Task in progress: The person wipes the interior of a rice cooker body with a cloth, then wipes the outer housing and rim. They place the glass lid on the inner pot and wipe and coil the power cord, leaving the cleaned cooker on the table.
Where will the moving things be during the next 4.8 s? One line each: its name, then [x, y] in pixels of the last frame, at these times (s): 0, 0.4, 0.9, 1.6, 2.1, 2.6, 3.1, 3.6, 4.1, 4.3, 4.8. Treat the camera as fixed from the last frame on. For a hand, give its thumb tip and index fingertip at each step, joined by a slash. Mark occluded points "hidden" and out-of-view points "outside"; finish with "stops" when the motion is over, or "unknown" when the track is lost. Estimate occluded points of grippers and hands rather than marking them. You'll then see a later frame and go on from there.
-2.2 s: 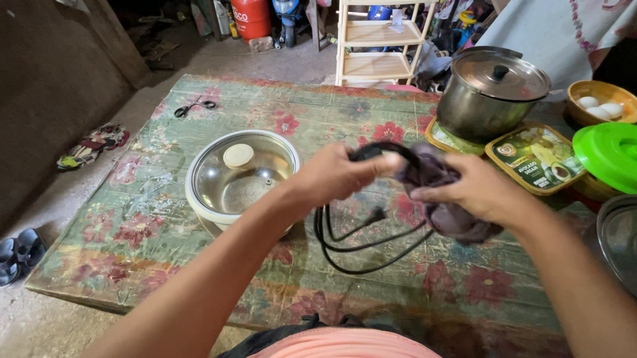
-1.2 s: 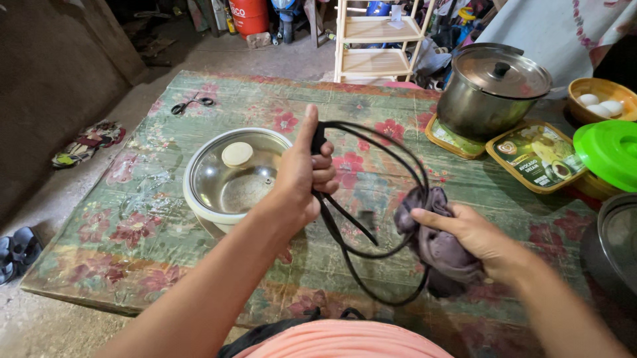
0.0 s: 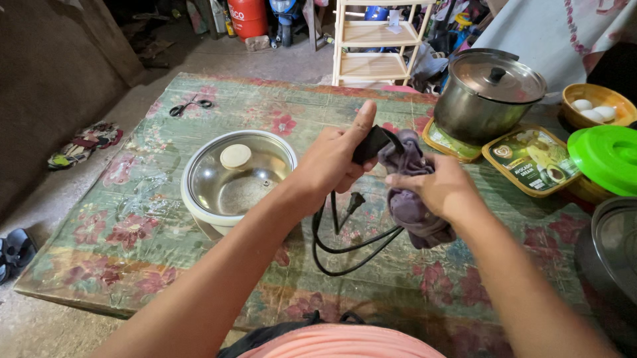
black power cord: [353, 204] [358, 181] [357, 179] [358, 181] [397, 241] [360, 214] [393, 236] [370, 229] [365, 231] [351, 219] [348, 224]
purple-grey cloth: [414, 194] [407, 234] [427, 257] [399, 236] [433, 229] [452, 247] [452, 227] [456, 240] [466, 224] [436, 225] [473, 215]
left hand: [367, 105]/[359, 166] [317, 81]/[339, 137] [278, 77]/[310, 128] [322, 112]/[354, 135] [356, 197]/[405, 141] [370, 171]/[355, 88] [402, 224]/[402, 204] [393, 166]/[364, 189] [398, 185]/[373, 198] [387, 172]/[374, 187] [357, 178]/[344, 201]
right hand: [389, 183]/[408, 171] [387, 210]/[391, 207] [418, 225]/[410, 234] [363, 228]/[389, 214] [393, 229]/[408, 210] [415, 240]/[425, 219] [413, 228]/[421, 205] [431, 191]/[418, 213] [412, 172]/[424, 196] [402, 200]/[399, 188] [455, 170]/[454, 194]

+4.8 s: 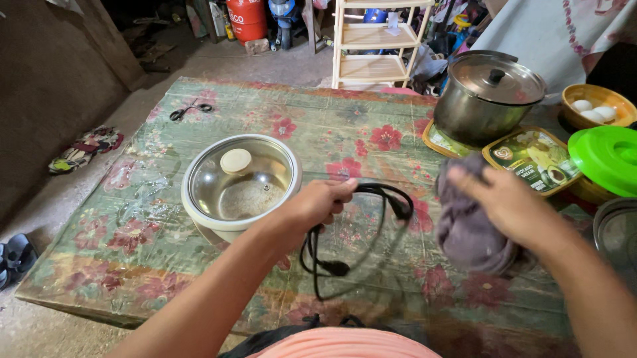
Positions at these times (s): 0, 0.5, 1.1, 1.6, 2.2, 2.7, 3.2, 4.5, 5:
black power cord: [348, 229] [344, 233] [345, 233] [349, 223] [353, 231] [364, 215] [360, 209] [352, 195] [355, 206]
purple-grey cloth: [473, 219] [417, 231] [416, 237] [484, 212] [431, 233] [416, 250] [421, 249] [429, 209] [450, 194]
left hand: [356, 183]/[344, 206] [381, 184]/[368, 207] [379, 205]/[368, 211] [362, 155]/[360, 181] [353, 154]/[359, 176] [351, 132]/[360, 152] [325, 127]/[339, 145] [361, 143]/[331, 166] [357, 154]/[330, 180]
right hand: [454, 174]/[453, 198] [407, 203]/[411, 179] [400, 209]/[390, 178] [483, 174]/[475, 170] [408, 208]/[410, 202] [402, 222]/[427, 218] [409, 216]/[408, 217] [418, 180]/[431, 175] [442, 145]/[436, 130]

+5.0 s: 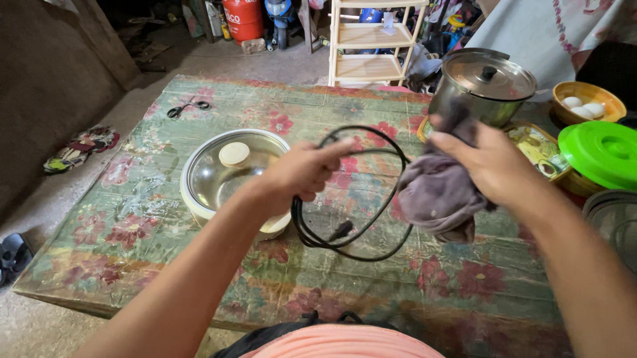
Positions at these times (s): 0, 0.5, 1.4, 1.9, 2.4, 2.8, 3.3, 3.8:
black power cord: [350, 194] [346, 189] [349, 162] [345, 167] [349, 166] [347, 170] [347, 168] [345, 181]
purple-grey cloth: [441, 181] [419, 228] [378, 215] [378, 230] [367, 242] [413, 217] [373, 234] [389, 234]
left hand: [351, 143]/[326, 169] [352, 136]/[321, 164] [311, 122]/[313, 148] [300, 116]/[309, 139] [307, 124]/[315, 145] [286, 126]/[294, 148] [306, 124]/[316, 145] [296, 127]/[307, 146]
right hand: [433, 134]/[427, 120] [395, 200]/[402, 198] [376, 185]/[378, 188] [354, 232]/[367, 208] [349, 242]/[370, 216] [408, 190]/[422, 157] [338, 229]/[347, 185] [374, 233]/[380, 202]

